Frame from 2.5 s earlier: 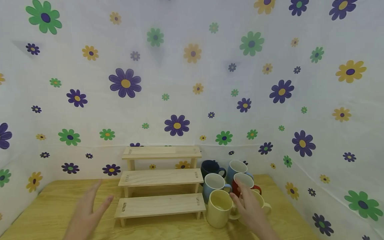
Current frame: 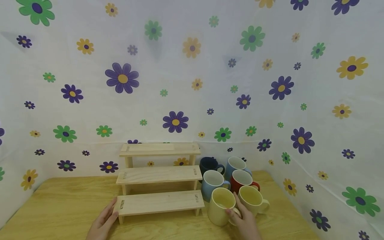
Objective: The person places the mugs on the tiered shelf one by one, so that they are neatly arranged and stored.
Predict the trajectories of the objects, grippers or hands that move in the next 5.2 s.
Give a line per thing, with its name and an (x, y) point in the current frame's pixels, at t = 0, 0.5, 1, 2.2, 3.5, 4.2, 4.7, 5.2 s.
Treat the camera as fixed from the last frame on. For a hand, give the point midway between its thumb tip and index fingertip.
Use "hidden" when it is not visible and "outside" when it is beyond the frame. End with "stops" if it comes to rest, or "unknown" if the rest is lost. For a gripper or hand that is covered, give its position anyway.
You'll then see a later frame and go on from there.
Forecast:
yellow mug: (221, 206) (221, 206) (220, 206) (203, 185) (153, 154) (136, 139) (131, 136) (134, 136)
right hand: (230, 197) (231, 198) (231, 198) (215, 174) (165, 141) (146, 126) (141, 123) (144, 123)

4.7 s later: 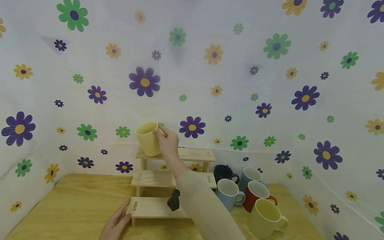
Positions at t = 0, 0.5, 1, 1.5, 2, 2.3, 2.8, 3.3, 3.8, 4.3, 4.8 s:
right hand: (158, 126) (161, 126) (165, 127) (168, 128) (168, 129) (173, 133) (180, 147) (186, 159) (197, 171) (212, 187) (226, 193)

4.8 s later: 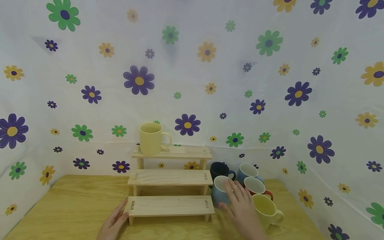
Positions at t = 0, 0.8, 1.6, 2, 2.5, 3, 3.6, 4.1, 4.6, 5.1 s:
yellow mug: (264, 211) (264, 211) (264, 211) (264, 211) (261, 213) (260, 213) (260, 213) (259, 214) (254, 210) (244, 197)
right hand: (222, 190) (250, 198) (262, 199) (263, 201) (264, 202) (265, 203) (268, 204) (268, 205) (264, 200) (254, 188)

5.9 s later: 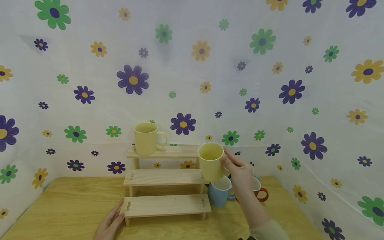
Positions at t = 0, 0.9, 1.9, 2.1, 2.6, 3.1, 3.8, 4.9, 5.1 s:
yellow mug: (211, 161) (186, 139) (189, 138) stops
right hand: (224, 151) (195, 129) (201, 128) (203, 129) (203, 130) (211, 132) (222, 161) (223, 179) (223, 181)

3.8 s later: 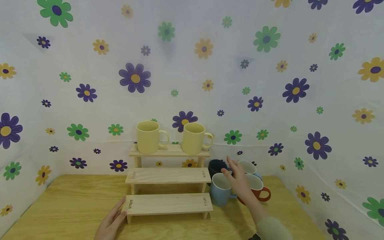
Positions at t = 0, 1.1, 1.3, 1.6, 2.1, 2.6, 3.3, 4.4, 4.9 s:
light blue mug: (220, 189) (221, 191) (220, 192) (221, 192) (221, 192) (221, 192) (222, 194) (230, 187) (215, 179)
right hand: (225, 160) (225, 179) (225, 181) (226, 181) (227, 183) (229, 184) (233, 184) (243, 176) (229, 169)

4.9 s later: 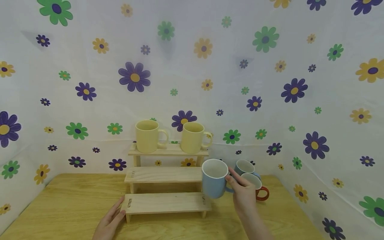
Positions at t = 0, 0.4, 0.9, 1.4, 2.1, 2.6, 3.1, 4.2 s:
light blue mug: (214, 178) (198, 172) (176, 166) (158, 163) (142, 163) stops
right hand: (227, 168) (211, 163) (190, 157) (171, 153) (155, 152) (156, 152) (159, 153) (172, 161)

